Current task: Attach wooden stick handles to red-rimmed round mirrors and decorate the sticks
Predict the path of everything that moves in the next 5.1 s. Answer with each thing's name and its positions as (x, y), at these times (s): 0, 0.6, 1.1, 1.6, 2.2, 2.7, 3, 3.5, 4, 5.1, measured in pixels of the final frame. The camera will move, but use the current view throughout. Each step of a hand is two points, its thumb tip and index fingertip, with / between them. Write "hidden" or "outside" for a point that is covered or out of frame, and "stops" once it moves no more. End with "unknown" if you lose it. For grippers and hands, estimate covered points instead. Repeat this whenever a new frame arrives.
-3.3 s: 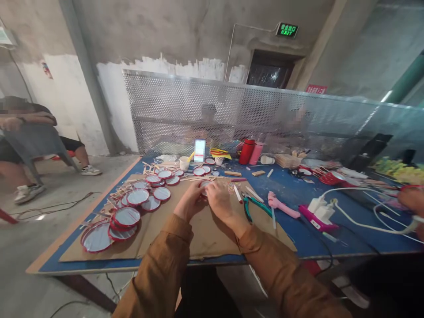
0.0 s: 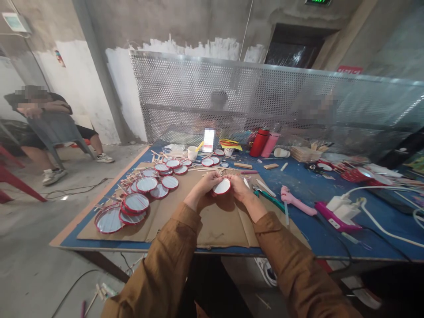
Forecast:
small red-rimmed round mirror with wooden stick handle: (222, 186) (223, 188) (228, 189) (228, 183) (220, 179) (215, 175) (216, 175) (215, 174) (215, 173) (211, 170)
right hand: (220, 176)/(222, 181) (222, 171)/(225, 178) (226, 171)/(236, 178) (233, 165)/(237, 171) (223, 179)/(225, 182) (214, 183)/(217, 184) (213, 183)/(217, 185) (209, 183)/(213, 186) (208, 183)/(213, 186) (219, 173)/(218, 173)

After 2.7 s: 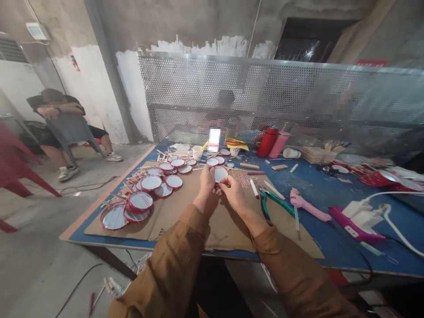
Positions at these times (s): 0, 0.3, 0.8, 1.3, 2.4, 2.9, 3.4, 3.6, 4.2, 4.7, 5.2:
small red-rimmed round mirror with wooden stick handle: (220, 175) (221, 175) (219, 174) (219, 173) (216, 170) (233, 173) (234, 174) (233, 174) stops
left hand: (213, 169)/(215, 171) (213, 169)/(216, 170) (211, 166)/(214, 168) (211, 166)/(213, 168) (212, 162)/(213, 164) (230, 178)/(228, 167) (230, 179)/(232, 167) (229, 179)/(232, 169) (227, 179)/(230, 170) (227, 177)/(230, 171) (226, 175)/(228, 170)
right hand: (219, 183)/(221, 185) (218, 184)/(221, 185) (213, 184)/(218, 186) (213, 184)/(217, 186) (223, 173)/(223, 173) (236, 169)/(235, 174) (236, 169)/(234, 171) (236, 170)/(233, 171) (233, 170)/(232, 174) stops

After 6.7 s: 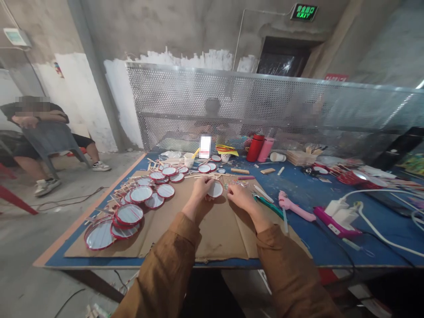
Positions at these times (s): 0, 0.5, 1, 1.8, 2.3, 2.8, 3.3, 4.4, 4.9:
small red-rimmed round mirror with wooden stick handle: (215, 189) (222, 196) (217, 195) (222, 195) (213, 184) (210, 180) (212, 181) (222, 180) (223, 180)
left hand: (216, 181)/(216, 184) (227, 187)/(226, 183) (222, 188)/(220, 189) (221, 187)/(222, 187) (208, 177)/(209, 178) (202, 172)/(204, 174) (206, 174)/(206, 175) (214, 174)/(213, 172) (217, 181)/(218, 174)
right hand: (231, 193)/(229, 196) (223, 185)/(226, 189) (219, 187)/(223, 191) (222, 181)/(226, 188) (214, 184)/(220, 193) (207, 187)/(211, 195) (209, 185)/(213, 193) (226, 179)/(224, 181) (225, 178)/(225, 180)

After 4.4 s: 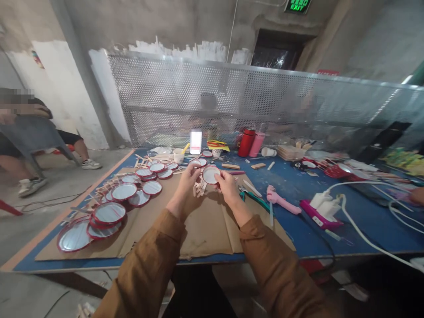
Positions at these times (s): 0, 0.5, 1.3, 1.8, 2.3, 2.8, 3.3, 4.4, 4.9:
left hand: (202, 169)/(202, 168) (206, 177)/(207, 170) (207, 179)/(212, 172) (201, 176)/(206, 173) (203, 180)/(210, 173) (201, 181)/(208, 171) (202, 183)/(210, 172) (205, 182)/(210, 170) (200, 181)/(205, 168)

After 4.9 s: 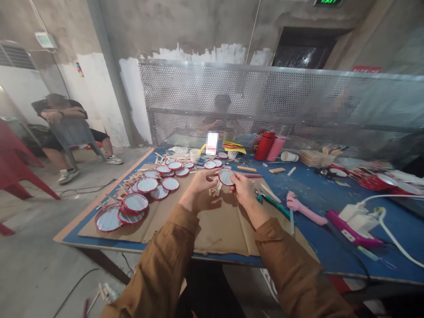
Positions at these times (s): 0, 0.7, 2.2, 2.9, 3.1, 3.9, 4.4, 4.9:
left hand: (215, 181)/(221, 169) (220, 183)/(223, 179) stops
right hand: (227, 175)/(226, 174) (229, 175)/(227, 173) (228, 175)/(227, 175) (227, 175)/(228, 176) (228, 174)/(227, 174) (228, 174)/(227, 174) (228, 175)/(228, 174) (227, 176)/(233, 179)

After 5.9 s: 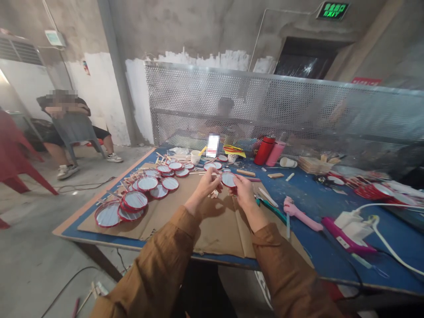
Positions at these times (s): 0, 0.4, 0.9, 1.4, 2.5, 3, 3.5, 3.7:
left hand: (224, 177)/(221, 174) (224, 182)/(221, 182) (227, 185)/(223, 187) (228, 186)/(224, 188) (220, 173)/(222, 184) (222, 174)/(224, 186) (222, 175)/(222, 185) (225, 183)/(223, 176)

